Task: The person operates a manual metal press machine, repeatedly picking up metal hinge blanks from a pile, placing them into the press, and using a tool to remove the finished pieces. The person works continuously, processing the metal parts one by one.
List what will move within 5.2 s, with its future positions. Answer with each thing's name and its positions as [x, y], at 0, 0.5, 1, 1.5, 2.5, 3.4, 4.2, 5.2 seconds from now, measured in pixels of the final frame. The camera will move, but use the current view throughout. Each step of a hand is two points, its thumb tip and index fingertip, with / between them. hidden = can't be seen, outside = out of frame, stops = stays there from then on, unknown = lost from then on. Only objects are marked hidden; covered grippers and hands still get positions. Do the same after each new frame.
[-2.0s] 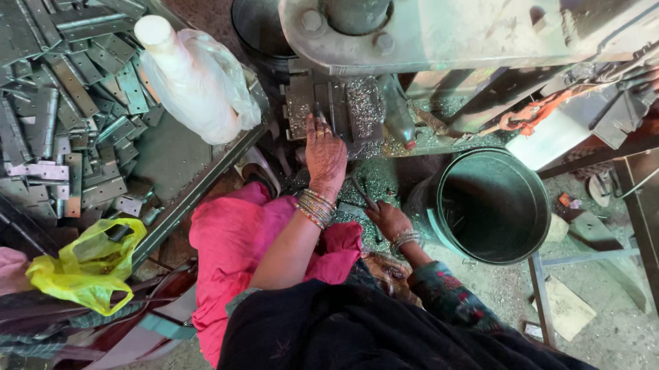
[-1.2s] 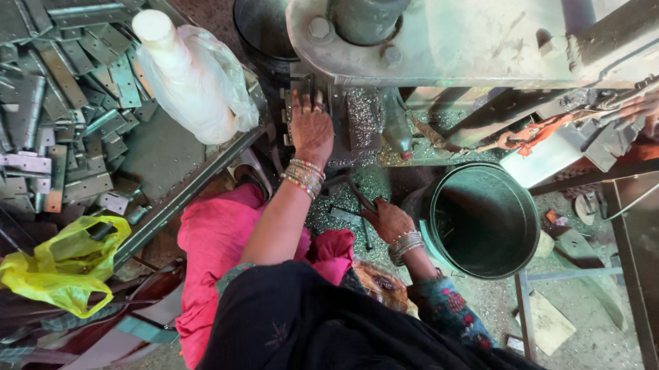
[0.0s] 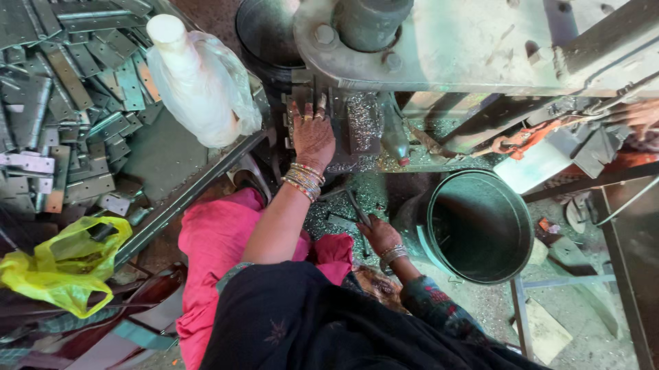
bent metal press lever: [355, 205] [357, 204] [353, 205] [367, 177] [363, 183] [365, 203] [357, 209] [361, 199]
steel butt hinge: [314, 103] [317, 102] [313, 100] [338, 148] [332, 141] [332, 138] [327, 127] [326, 100]
left hand: [328, 125]/[325, 116] [331, 126]/[325, 120] [327, 123]/[321, 110] [332, 176]/[331, 163] [340, 171]/[330, 151] [335, 158]/[329, 145] [330, 155]/[324, 146] [331, 120]/[324, 116]
right hand: [356, 226]/[367, 224] [358, 224]/[370, 223] [356, 225]/[367, 220] [366, 175]/[376, 168] [370, 181]/[379, 177] [363, 219]/[377, 217] [361, 227]/[372, 225] [366, 221]/[375, 212]

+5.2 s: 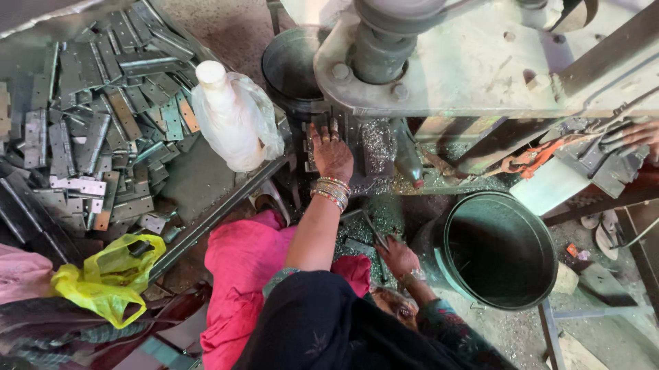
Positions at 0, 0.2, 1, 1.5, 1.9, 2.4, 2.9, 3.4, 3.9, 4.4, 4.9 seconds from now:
bent metal press lever: [371, 225] [371, 222] [367, 205] [371, 194] [375, 194] [374, 191] [371, 192] stops
left hand: [344, 149]/[338, 146] [345, 145]/[339, 141] [271, 194]/[270, 185] [109, 191]/[91, 183] [94, 207]/[46, 223] [126, 195]/[98, 188] [112, 209]/[71, 194] [89, 210]/[78, 203] [200, 184]/[186, 173] [106, 207]/[64, 202] [145, 200]/[137, 196]
right hand: [375, 246]/[385, 239] [377, 242]/[388, 236] [387, 216]/[393, 202] [407, 191]/[407, 192] [409, 188]/[410, 189] [408, 182]/[408, 183] [398, 184]/[402, 184] [397, 188]/[401, 186] [402, 182]/[404, 185] [400, 186]/[402, 186] [392, 184]/[399, 185]

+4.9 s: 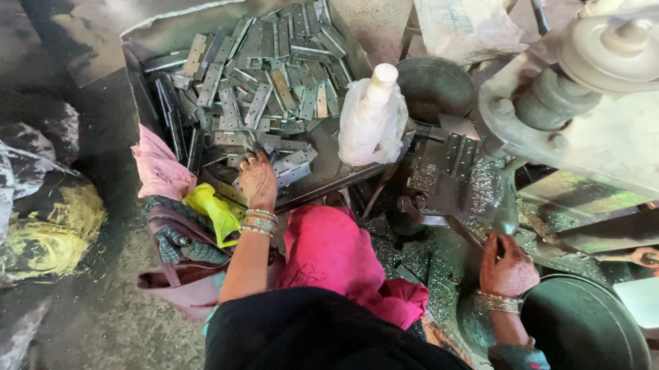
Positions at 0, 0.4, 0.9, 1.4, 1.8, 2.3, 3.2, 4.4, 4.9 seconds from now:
bent metal press lever: [463, 232] [464, 236] [463, 238] [469, 249] [469, 249] [469, 249] [463, 254] [445, 278] [448, 275]
steel butt hinge: hidden hidden [256, 166] [410, 235] [397, 264] [396, 256] [445, 208] [447, 181] [450, 170]
left hand: [264, 164]/[259, 158] [265, 174]/[267, 161] [268, 177]/[265, 161] [397, 253]/[403, 225] [394, 262]/[396, 246] [396, 255]/[398, 241] [432, 233]/[428, 225] [441, 210]/[435, 208] [437, 197]/[432, 197]
right hand: [492, 234]/[497, 238] [489, 241]/[493, 240] [488, 245]/[491, 246] [403, 263]/[426, 226] [397, 280]/[407, 251] [399, 271]/[402, 246] [465, 277]/[474, 265] [445, 298]/[458, 294] [445, 299]/[457, 301]

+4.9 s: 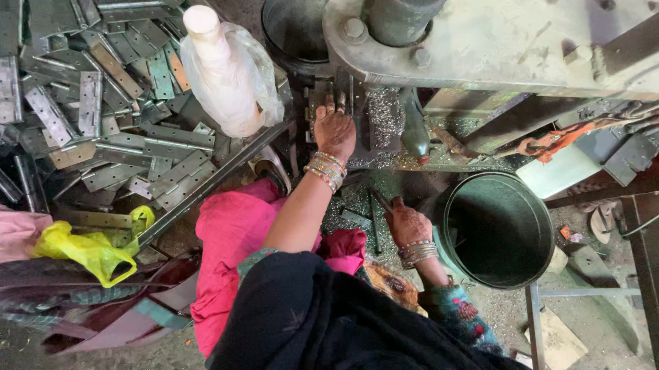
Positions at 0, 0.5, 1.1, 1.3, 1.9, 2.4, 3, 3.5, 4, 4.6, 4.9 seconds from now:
bent metal press lever: [381, 200] [376, 196] [382, 191] [383, 187] [379, 201] [372, 202] [380, 200] [373, 196] [360, 179] [369, 173] [376, 182]
steel butt hinge: [348, 98] [338, 101] [350, 112] [345, 132] [360, 123] [349, 115] [336, 99] [349, 91] stops
steel butt hinge: hidden hidden hidden hidden hidden hidden hidden hidden [162, 179] [256, 153] [353, 164]
left hand: [345, 130]/[342, 132] [345, 143]/[340, 133] [371, 143]/[367, 140] [349, 162]/[343, 149] [356, 155]/[351, 149] [352, 149]/[346, 136] [346, 125]/[339, 131] [330, 129]/[325, 111] [176, 182]/[168, 173] [242, 159]/[241, 142] [352, 181]/[359, 170]
right hand: [387, 222]/[398, 220] [385, 210]/[394, 195] [382, 195]/[396, 189] [385, 192]/[396, 184] [379, 224]/[390, 213] [378, 225]/[387, 217] [388, 223]/[396, 215] [378, 218]/[386, 202] [381, 173]/[391, 169] [386, 176]/[398, 178] [382, 180]/[393, 175]

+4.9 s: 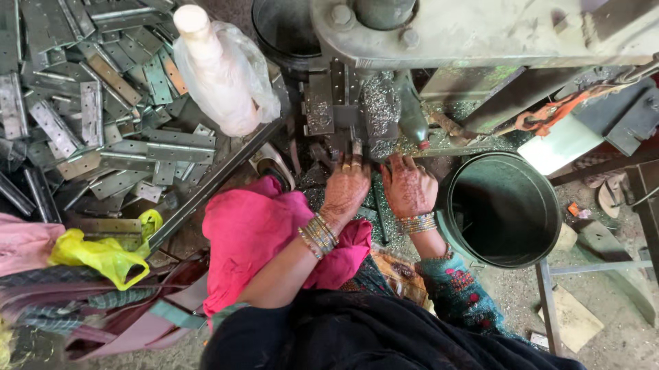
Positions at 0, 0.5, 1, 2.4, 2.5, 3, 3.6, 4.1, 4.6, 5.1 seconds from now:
bent metal press lever: [377, 165] [374, 190] [372, 191] [382, 180] [382, 182] [382, 181] [381, 189] [380, 191] [380, 185] [373, 191]
steel butt hinge: [353, 150] [348, 114] [342, 103] [355, 141] [363, 137] [355, 141] [346, 109] [349, 111] [349, 94] [341, 90]
left hand: [352, 167]/[359, 156] [345, 145]/[342, 132] [350, 134]/[342, 123] [347, 164]/[349, 154] [359, 150]/[361, 145] [354, 161]/[353, 140] [348, 149]/[344, 143] [355, 141]/[348, 140] [352, 130]/[345, 139] [345, 110]/[335, 108]
right hand: [383, 164]/[394, 158] [382, 211]/[393, 204] [379, 215]/[387, 204] [386, 191]/[395, 184] [384, 190]/[395, 183] [386, 197]/[398, 184] [390, 211]/[400, 201] [388, 214]/[398, 207] [387, 215]/[396, 206] [383, 212]/[393, 203]

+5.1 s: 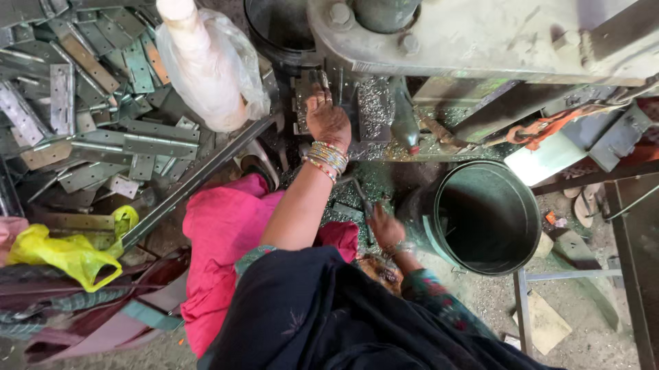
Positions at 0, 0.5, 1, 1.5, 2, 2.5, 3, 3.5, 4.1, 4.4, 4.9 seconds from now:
bent metal press lever: [360, 193] [363, 175] [364, 173] [367, 179] [375, 186] [362, 199] [364, 198] [370, 197] [362, 199] [370, 193] [360, 191]
steel butt hinge: [332, 90] [341, 81] [341, 81] [341, 81] [341, 81] [341, 81] hidden hidden hidden hidden hidden
steel butt hinge: hidden hidden [155, 130] [154, 142] [343, 127] [337, 120] [335, 112] [337, 101] [331, 98] [333, 92] [330, 86]
left hand: [335, 110]/[325, 108] [250, 138]/[246, 138] [171, 132]/[167, 123] [162, 137]/[163, 126] [348, 164]/[348, 136] [337, 148]/[331, 138] [333, 139]/[332, 126] [338, 121]/[333, 116] [338, 116]/[332, 114] [336, 121]/[334, 113] [333, 110]/[328, 105]
right hand: [369, 215]/[379, 206] [380, 186]/[388, 175] [377, 184]/[387, 183] [377, 186]/[388, 181] [374, 195]/[389, 185] [370, 223]/[384, 209] [371, 219]/[383, 209] [374, 221]/[383, 215] [367, 219]/[379, 215] [373, 213]/[382, 205] [364, 215]/[375, 212]

